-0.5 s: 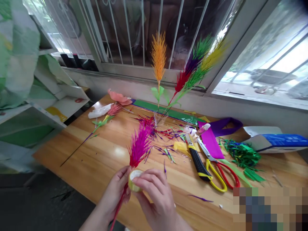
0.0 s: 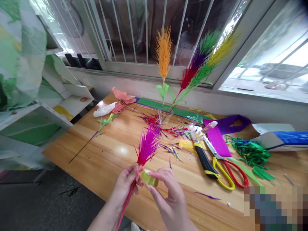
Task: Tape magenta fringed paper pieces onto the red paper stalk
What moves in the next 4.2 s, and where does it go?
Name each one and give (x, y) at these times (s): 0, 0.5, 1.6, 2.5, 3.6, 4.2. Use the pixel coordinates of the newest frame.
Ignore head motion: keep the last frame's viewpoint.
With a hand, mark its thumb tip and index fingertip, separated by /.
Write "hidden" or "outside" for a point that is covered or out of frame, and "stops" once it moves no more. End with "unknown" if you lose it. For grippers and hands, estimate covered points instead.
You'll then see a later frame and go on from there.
magenta paper flower on red stalk: (143, 159) (141, 159) (137, 150) (143, 153) (158, 156) (158, 151)
yellow tape roll: (149, 178) (146, 180) hidden (127, 160) (143, 159) (144, 161)
left hand: (139, 167)/(140, 172) (136, 165)/(141, 172) (130, 160)/(134, 156) (138, 160)/(142, 157) (153, 161)/(161, 164) (156, 163)/(157, 166)
right hand: (151, 186)/(151, 178) (148, 187)/(148, 182) (116, 175)/(116, 170) (170, 130)/(171, 127) (168, 159)/(170, 155) (162, 156)/(165, 154)

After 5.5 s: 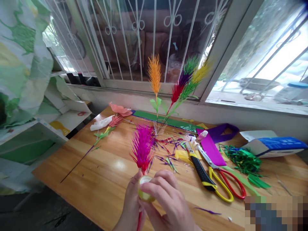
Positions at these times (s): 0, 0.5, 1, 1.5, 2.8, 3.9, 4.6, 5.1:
magenta paper flower on red stalk: (143, 164) (145, 166) (144, 166) (143, 163) (143, 165) (138, 162) (136, 163) (136, 164)
yellow tape roll: (146, 189) (162, 183) (162, 182) (160, 178) (153, 183) (146, 184) (143, 185) (136, 183)
left hand: (139, 171)/(144, 180) (143, 174)/(145, 189) (142, 175)/(145, 183) (143, 174)/(146, 177) (140, 173)/(140, 180) (135, 172)/(135, 174) stops
right hand: (149, 196)/(143, 189) (154, 181)/(150, 179) (151, 179)/(148, 178) (151, 176)/(149, 174) (151, 184)/(150, 176) (141, 190)/(144, 182) (139, 189)/(142, 182) (130, 186)/(132, 188)

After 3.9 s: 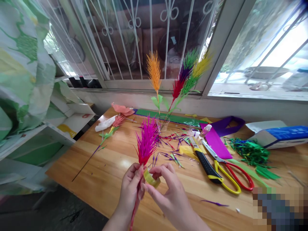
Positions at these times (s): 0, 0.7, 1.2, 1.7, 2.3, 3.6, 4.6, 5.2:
magenta paper flower on red stalk: (143, 158) (141, 160) (141, 161) (137, 156) (142, 160) (154, 162) (144, 158) (151, 160)
yellow tape roll: (152, 178) (149, 180) (142, 178) (124, 169) (130, 170) (140, 173) (133, 170) (139, 170)
left hand: (141, 168)/(141, 170) (139, 168)/(143, 170) (140, 169)/(142, 169) (133, 169)/(132, 166) (140, 172)/(141, 168) (151, 177)/(157, 172) (143, 173)/(145, 167) (148, 174)/(151, 168)
right hand: (147, 185)/(150, 177) (146, 184)/(149, 178) (137, 182)/(139, 184) (140, 159)/(141, 156) (167, 143)/(167, 142) (166, 162)/(166, 163) (172, 137)/(172, 134) (173, 142)/(174, 140)

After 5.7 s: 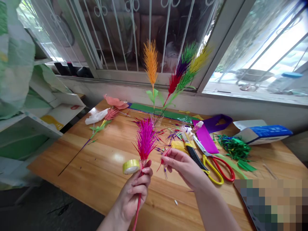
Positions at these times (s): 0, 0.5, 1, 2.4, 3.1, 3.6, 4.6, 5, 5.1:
magenta paper flower on red stalk: (144, 155) (141, 155) (142, 153) (137, 154) (135, 151) (148, 153) (153, 158) (151, 159) (156, 160)
yellow tape roll: (131, 167) (125, 166) (126, 163) (121, 166) (122, 162) (135, 161) (143, 177) (164, 179) (172, 177)
small red paper spike: (164, 157) (147, 157) (143, 157) (140, 157) hidden hidden hidden hidden hidden
left hand: (142, 169)/(146, 163) (139, 170)/(141, 165) (139, 166)/(139, 166) (137, 163)/(136, 164) (135, 165)/(134, 161) (146, 165)/(146, 162) (144, 175)/(150, 174) (151, 170)/(150, 169) (155, 169)/(153, 169)
right hand: (163, 157)/(163, 159) (145, 159)/(147, 162) (142, 158)/(146, 161) (142, 159)/(141, 164) (169, 184)/(167, 182) outside (141, 187)/(143, 169) (160, 183)/(159, 174) (165, 180)/(167, 171)

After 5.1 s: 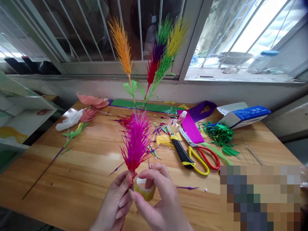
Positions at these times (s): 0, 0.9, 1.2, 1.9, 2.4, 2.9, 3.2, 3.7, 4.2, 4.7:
magenta paper flower on red stalk: (133, 164) (149, 161) (146, 161) (134, 161) (107, 161) (101, 166) (100, 167) (98, 169) (95, 171) (98, 169)
yellow tape roll: (144, 187) (164, 179) (160, 180) (147, 176) (119, 178) (109, 184) (105, 187) (110, 190) (108, 188) (106, 191)
left hand: (129, 177)/(130, 175) (147, 172)/(149, 176) (145, 171)/(146, 179) (131, 170)/(133, 181) (102, 172)/(111, 184) (92, 175)/(102, 183) (93, 177)/(101, 186) (90, 183)/(96, 192) (88, 183)/(96, 186) (93, 181)/(98, 187)
right hand: (137, 191)/(138, 181) (156, 175)/(152, 171) (152, 176)/(149, 170) (138, 173)/(134, 171) (109, 177)/(111, 173) (97, 182)/(104, 177) (97, 187)/(103, 178) (104, 191)/(113, 182) (101, 187)/(106, 186) (101, 192)/(106, 187)

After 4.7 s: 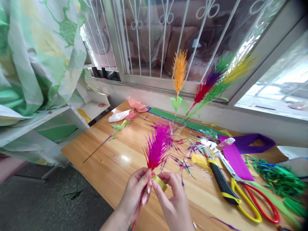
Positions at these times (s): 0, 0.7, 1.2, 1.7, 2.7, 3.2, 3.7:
magenta paper flower on red stalk: (153, 163) (153, 162) (151, 161) (154, 162) (160, 164) (172, 167) (171, 164)
yellow tape roll: (159, 184) (159, 183) (156, 183) (152, 177) (146, 169) (159, 170) (158, 167)
left hand: (150, 171)/(152, 177) (150, 169)/(148, 172) (148, 169)/(147, 174) unknown
right hand: (155, 182)/(158, 180) (157, 184)/(159, 183) (152, 186)/(154, 184) (132, 167)/(134, 175) (201, 195)/(200, 186) outside outside

